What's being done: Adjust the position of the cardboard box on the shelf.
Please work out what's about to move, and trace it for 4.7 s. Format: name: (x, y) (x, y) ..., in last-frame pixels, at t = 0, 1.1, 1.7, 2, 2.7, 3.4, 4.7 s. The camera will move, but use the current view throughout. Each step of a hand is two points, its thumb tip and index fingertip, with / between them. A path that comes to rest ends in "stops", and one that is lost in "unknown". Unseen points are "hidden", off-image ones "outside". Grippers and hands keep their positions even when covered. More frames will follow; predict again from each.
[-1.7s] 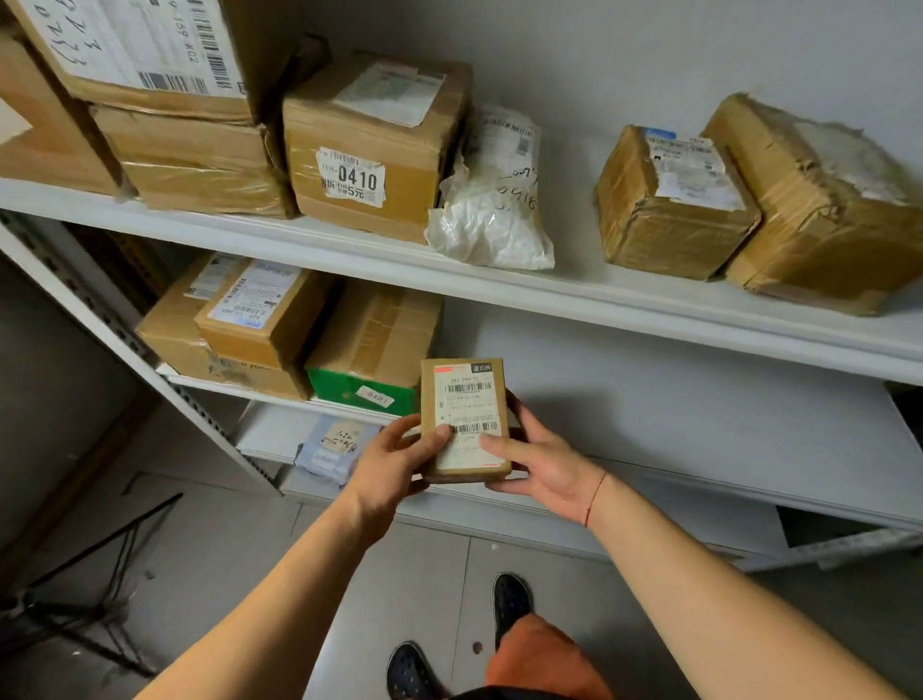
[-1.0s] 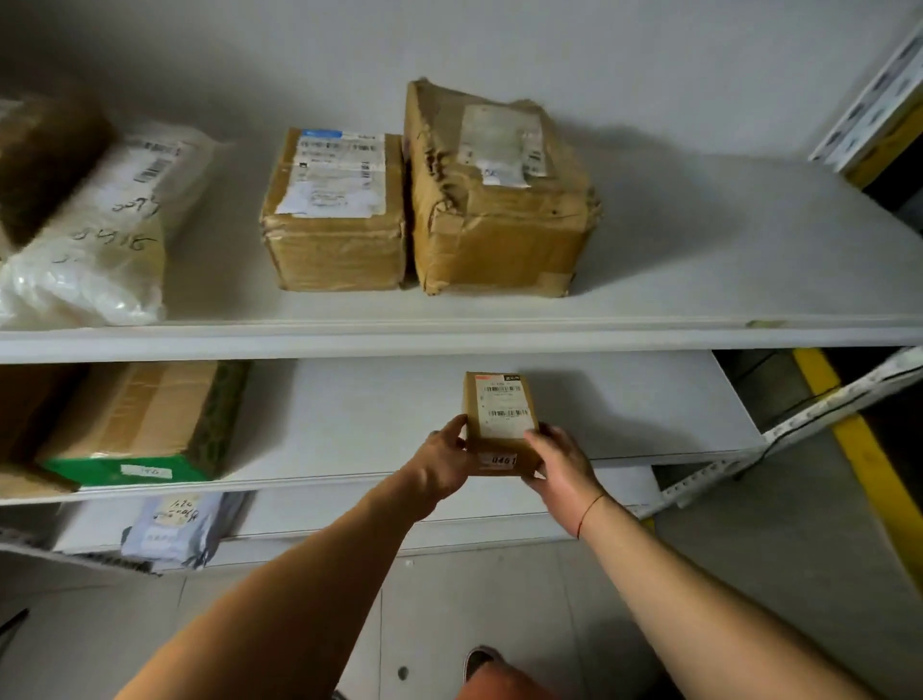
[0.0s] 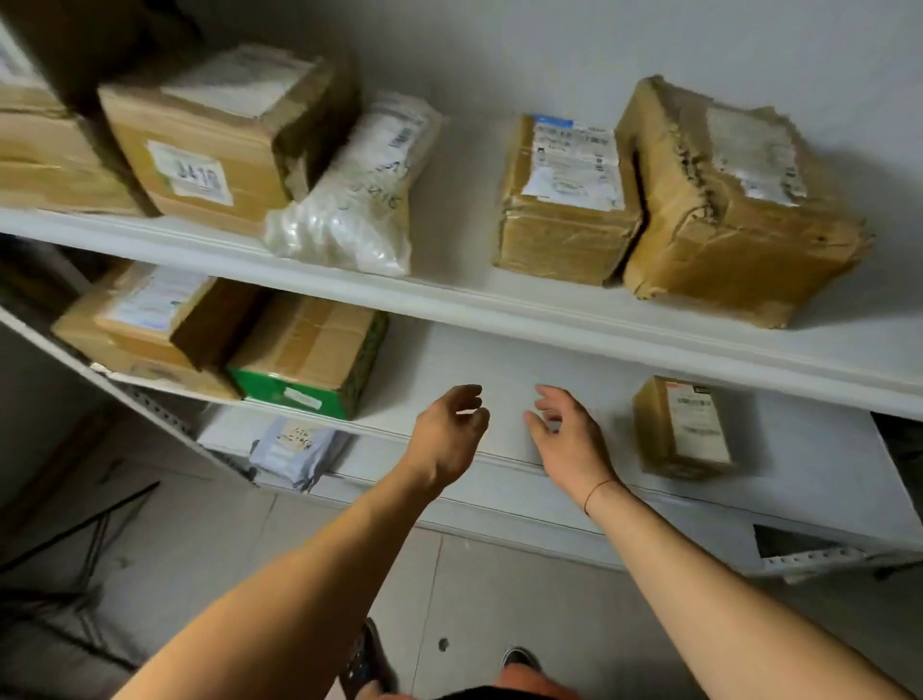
cardboard box with green printed sides: (307, 355) (362, 406) (382, 439) (393, 451) (408, 426) (393, 416) (586, 405)
left hand: (484, 410)/(481, 388) (296, 419)/(293, 438) (314, 490)/(310, 397) (338, 513)/(324, 419) (257, 427)/(277, 421) (362, 506)/(324, 432) (535, 436)/(531, 405)
right hand: (525, 419)/(532, 394) (382, 455)/(412, 420) (453, 380)/(434, 424) (442, 396)/(421, 427) (463, 400)/(460, 403) (412, 407)/(401, 416) (636, 442)/(648, 427)

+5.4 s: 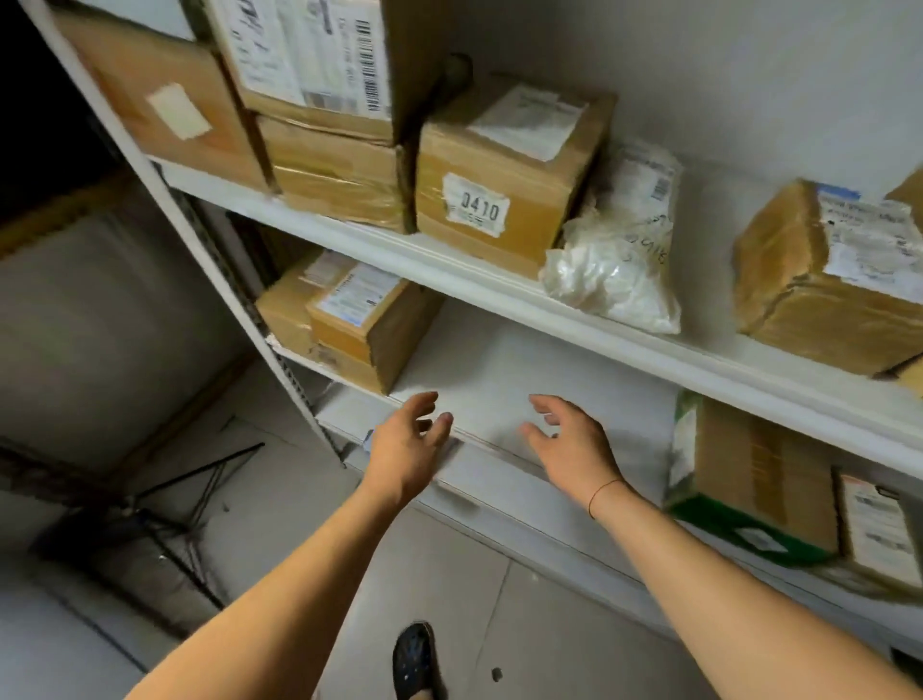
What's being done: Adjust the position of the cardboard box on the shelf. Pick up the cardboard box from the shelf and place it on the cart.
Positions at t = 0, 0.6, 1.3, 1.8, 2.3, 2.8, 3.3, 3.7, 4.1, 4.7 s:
small cardboard box with large white label: (366, 307) (339, 297) (455, 429) (536, 405) (454, 448) outside hidden hidden hidden hidden
left hand: (450, 412)/(438, 395) (320, 339)/(305, 304) (418, 422)/(395, 413) (514, 424)/(505, 392) (426, 479)/(414, 443) outside unknown
right hand: (526, 426)/(529, 401) (342, 314)/(379, 303) (480, 403)/(504, 355) (548, 440)/(567, 433) (497, 462)/(483, 425) outside outside unknown

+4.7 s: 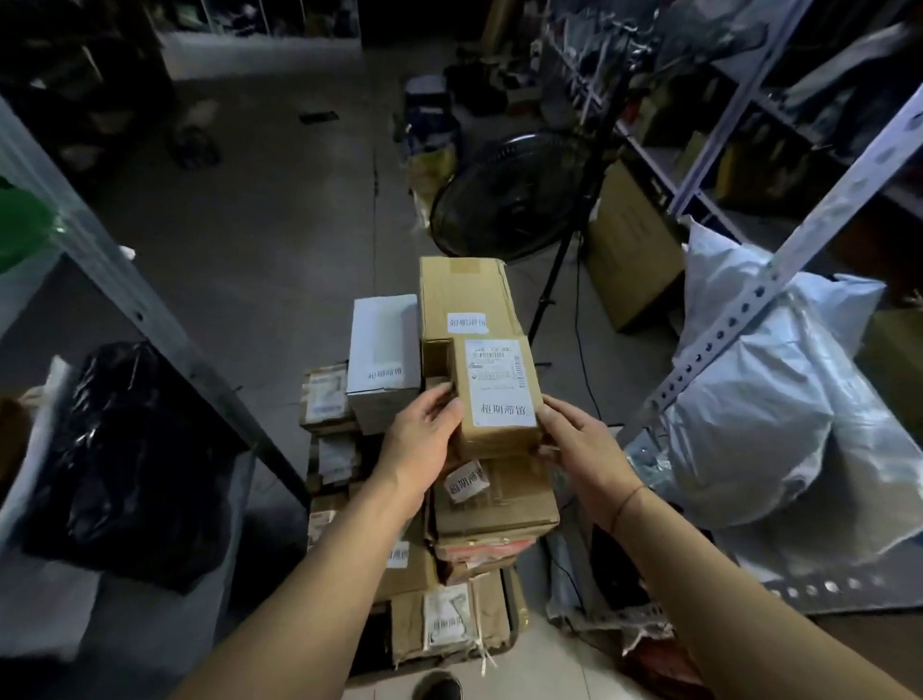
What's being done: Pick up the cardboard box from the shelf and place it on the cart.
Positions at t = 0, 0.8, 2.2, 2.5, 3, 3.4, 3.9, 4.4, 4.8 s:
left hand: (460, 401)/(451, 381) (453, 409)/(447, 385) outside unknown
right hand: (537, 405)/(530, 395) (554, 429)/(564, 402) unknown

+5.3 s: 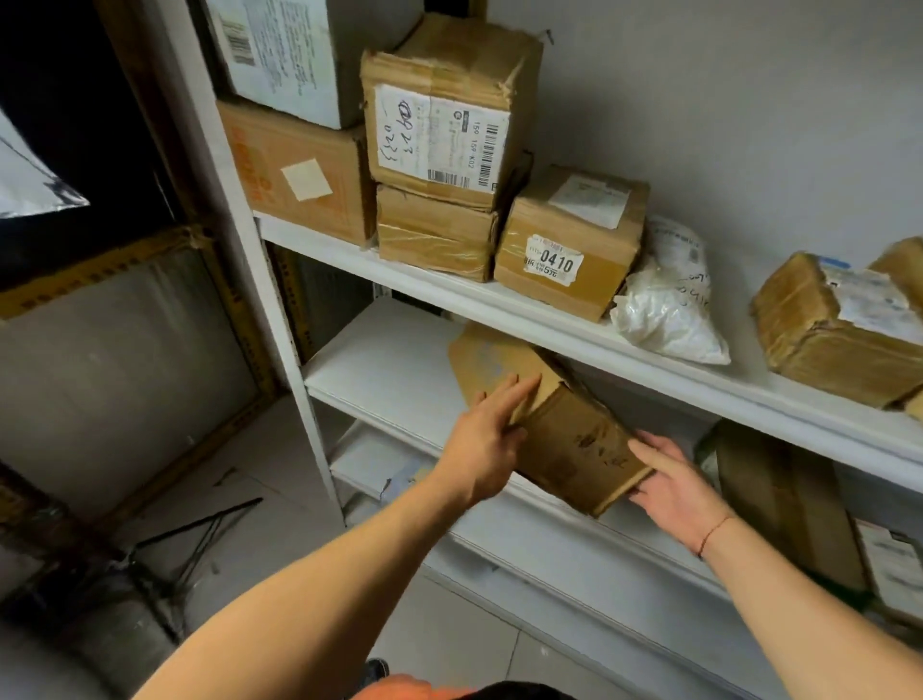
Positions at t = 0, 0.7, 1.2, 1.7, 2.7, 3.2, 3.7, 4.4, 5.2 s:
wide taped cardboard box with handwriting: (549, 420) (593, 447) (623, 449) (614, 434) hidden hidden hidden hidden hidden
light blue plastic mailer bag: (404, 485) (404, 485) (404, 485) (404, 485) (422, 486) (400, 490) (343, 601) outside hidden
left hand: (518, 432)/(535, 373) (535, 427)/(540, 411) (549, 448)/(540, 442) (411, 514)/(405, 507) (400, 510)/(387, 505) (390, 543)/(376, 517) (354, 660)/(332, 646) outside unknown
right hand: (622, 443)/(627, 433) (652, 484)/(666, 460) (670, 510)/(678, 491) (466, 528)/(462, 509) (418, 523)/(439, 505) (418, 541)/(416, 503) (405, 640)/(381, 596) outside unknown

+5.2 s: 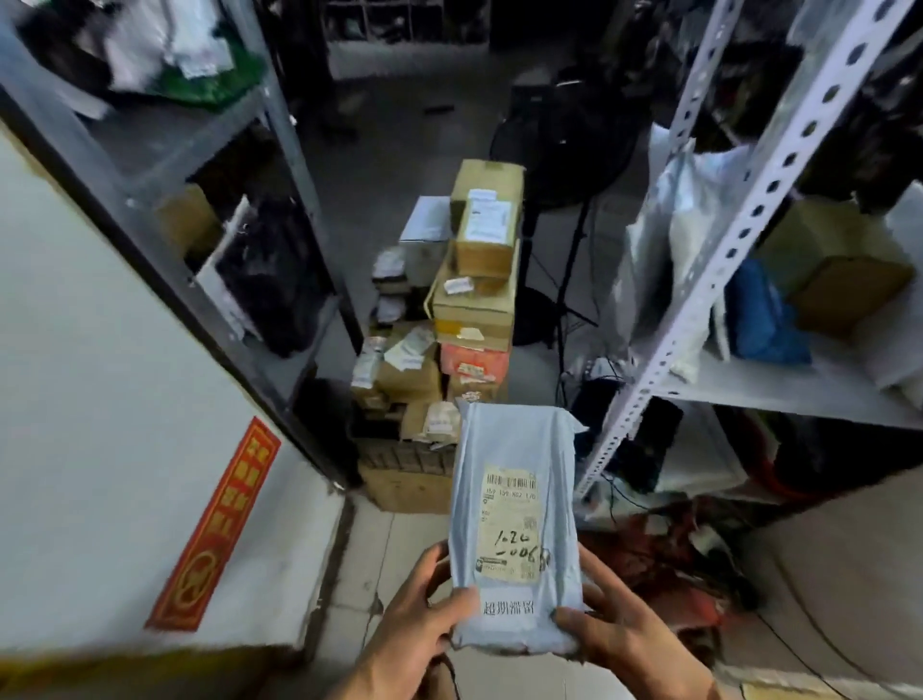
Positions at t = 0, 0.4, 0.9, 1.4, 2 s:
light blue plastic mailer bag: (515, 528) (384, 425) (372, 338) (399, 323) (399, 325)
left hand: (488, 597)/(468, 541) (360, 476)/(352, 450) (349, 376)/(347, 354) (372, 357)/(376, 339) (375, 359)/(376, 345)
right hand: (556, 620)/(562, 533) (417, 473)/(420, 433) (394, 379)/(403, 356) (407, 360)/(421, 341) (407, 359)/(417, 348)

